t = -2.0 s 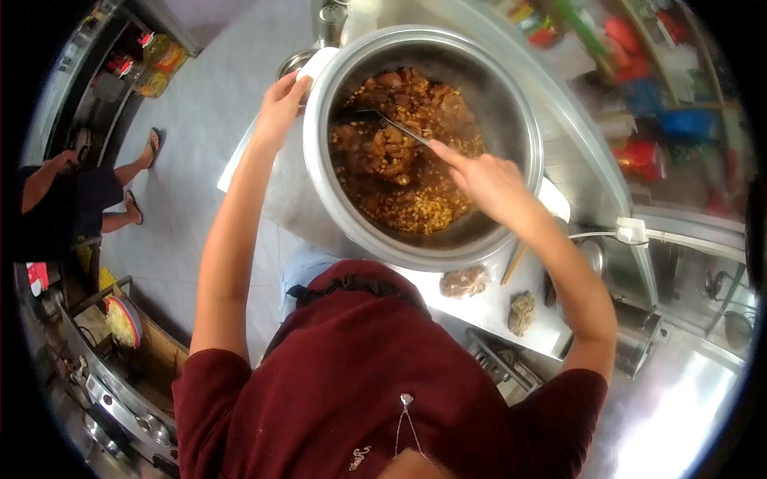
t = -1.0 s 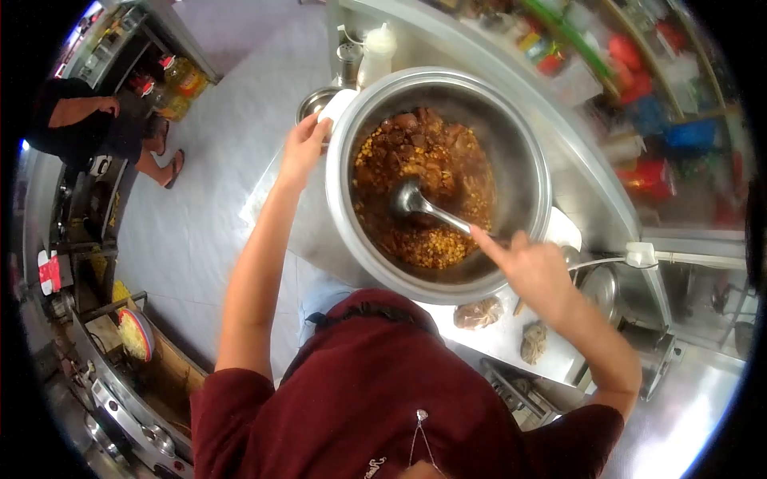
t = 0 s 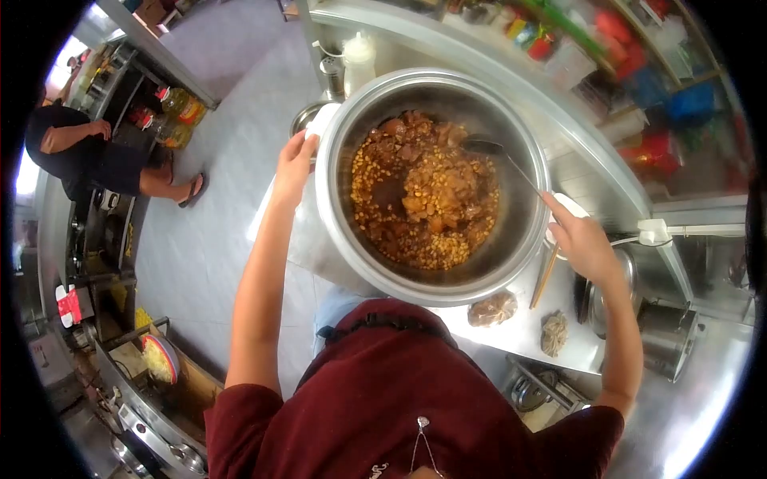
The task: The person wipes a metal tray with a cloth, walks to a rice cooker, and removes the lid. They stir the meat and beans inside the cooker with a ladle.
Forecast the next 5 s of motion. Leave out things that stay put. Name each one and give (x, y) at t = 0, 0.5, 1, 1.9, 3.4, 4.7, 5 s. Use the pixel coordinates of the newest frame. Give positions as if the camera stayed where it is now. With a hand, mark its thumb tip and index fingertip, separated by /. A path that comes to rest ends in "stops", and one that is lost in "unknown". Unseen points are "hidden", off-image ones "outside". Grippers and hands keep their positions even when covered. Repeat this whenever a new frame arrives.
metal ladle: (508, 159) (463, 175) (469, 166) (479, 157) (484, 157) (508, 194) (520, 211)
right hand: (554, 228)/(547, 196) (531, 228)/(507, 192) (536, 219)/(509, 187) (554, 202)/(523, 172) (537, 211)/(522, 179) (568, 264)/(550, 223) (580, 282)/(564, 242)

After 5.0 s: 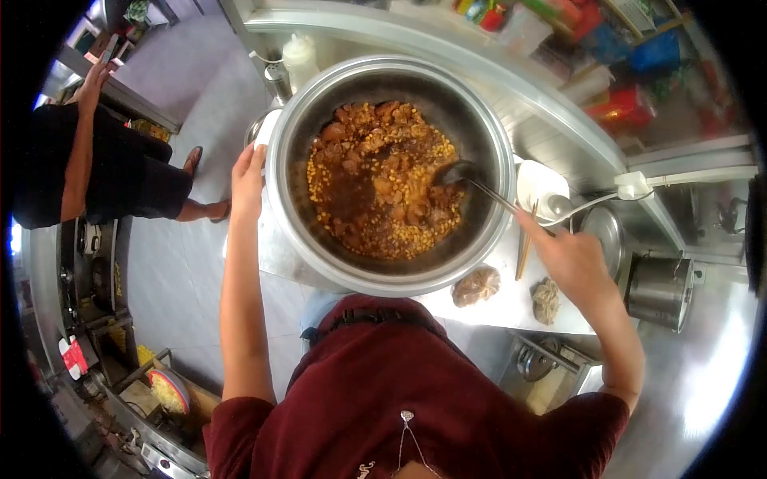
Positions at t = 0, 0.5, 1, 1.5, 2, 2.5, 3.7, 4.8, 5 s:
metal ladle: (478, 186) (458, 193) (449, 197) (418, 181) (434, 212) (393, 223) (420, 234) (432, 154) (432, 157)
right hand: (555, 250)/(530, 211) (524, 253)/(505, 219) (526, 249)/(504, 217) (519, 201)/(481, 179) (515, 219)/(492, 204) (460, 238)/(457, 229) (483, 260)/(486, 251) (499, 186)/(484, 158) (491, 194)/(478, 168)

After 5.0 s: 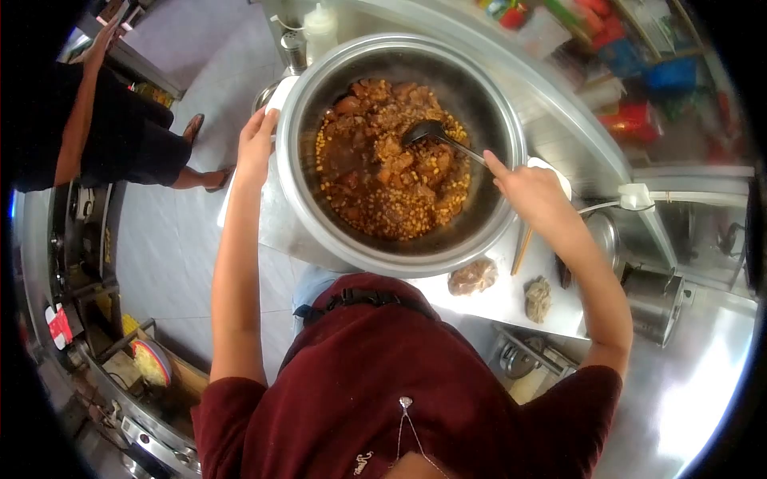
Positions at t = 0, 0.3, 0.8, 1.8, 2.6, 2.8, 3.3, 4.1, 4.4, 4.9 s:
metal ladle: (449, 140) (464, 144) (453, 143) (438, 136) (413, 148) (404, 145) (409, 140) (418, 159) (397, 158) (401, 136)
right hand: (505, 184)/(495, 156) (518, 189)/(511, 162) (508, 195)/(503, 168) (502, 203)/(484, 164) (493, 201)/(464, 164) (477, 202)/(452, 164) (485, 179)/(465, 147) (502, 208)/(472, 173) (480, 212)/(445, 167) (489, 173)/(450, 140)

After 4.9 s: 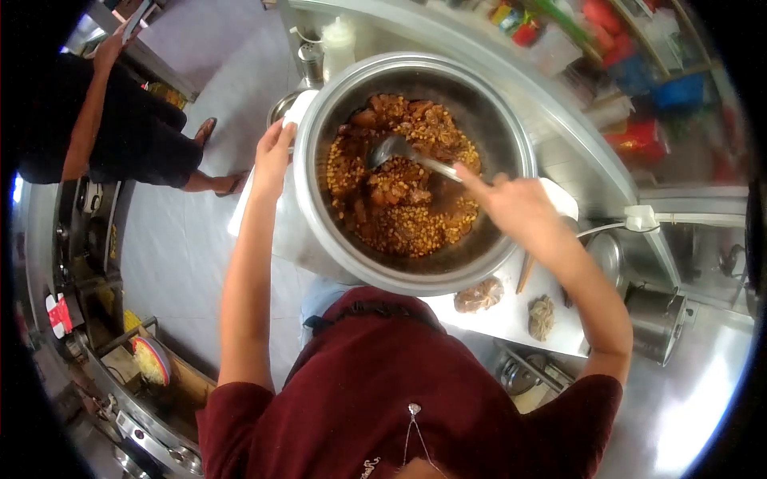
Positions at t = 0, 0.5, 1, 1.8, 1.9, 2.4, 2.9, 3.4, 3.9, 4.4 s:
metal ladle: (418, 158) (410, 151) (500, 203) (456, 182) (470, 175) (445, 183) (430, 158) (426, 174) (425, 149) (393, 198)
right hand: (502, 197)/(465, 164) (489, 199)/(461, 169) (549, 257)/(542, 227) (518, 229)/(507, 203) (530, 220)/(519, 192) (509, 237)/(481, 202) (489, 210)/(464, 174) (490, 228)/(467, 192) (475, 195)/(463, 172) (460, 232)/(429, 200)

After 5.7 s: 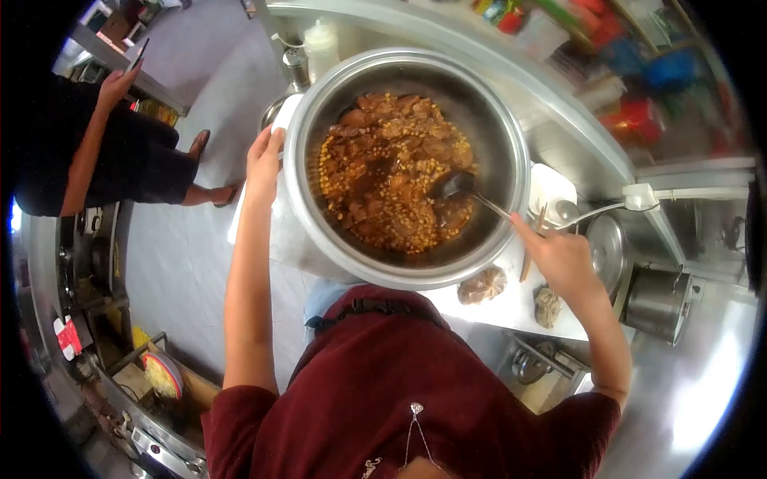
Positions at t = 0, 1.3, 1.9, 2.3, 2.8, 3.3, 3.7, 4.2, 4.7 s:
metal ladle: (475, 195) (487, 177) (457, 143) (425, 135) (425, 148) (410, 151) (426, 119) (457, 173) (424, 138)
right hand: (544, 247)/(520, 214) (541, 224)/(526, 197) (502, 187)/(494, 163) (481, 192)/(463, 163) (474, 201)/(465, 169) (478, 203)/(455, 167) (477, 171)/(462, 143) (511, 220)/(497, 189) (492, 184)/(468, 149)

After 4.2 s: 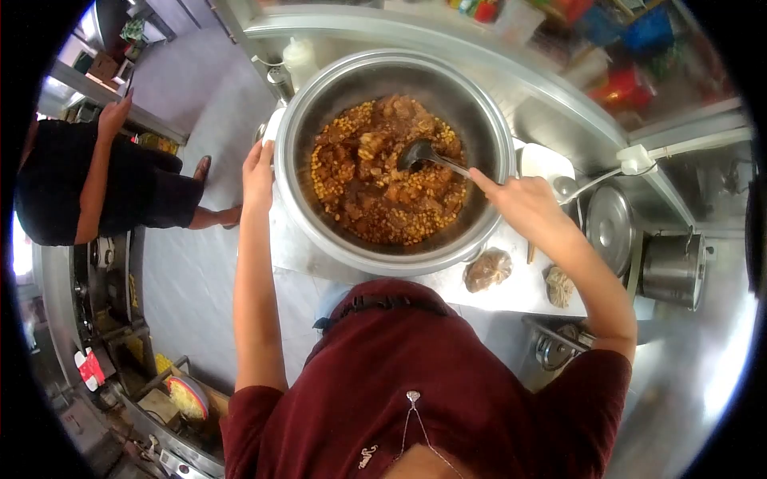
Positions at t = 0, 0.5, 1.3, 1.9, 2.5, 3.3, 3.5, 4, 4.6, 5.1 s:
metal ladle: (436, 158) (400, 129) (409, 162) (431, 124) (359, 128) (417, 201) (435, 198) (494, 165) (466, 214) (397, 195)
right hand: (497, 196)/(478, 167) (473, 164)/(444, 134) (476, 200)/(449, 173) (479, 158)/(462, 132) (397, 161)/(390, 145) (487, 223)/(467, 198) (497, 223)/(483, 191) (560, 214)/(564, 192) (536, 263)/(528, 229) (473, 231)/(447, 197)

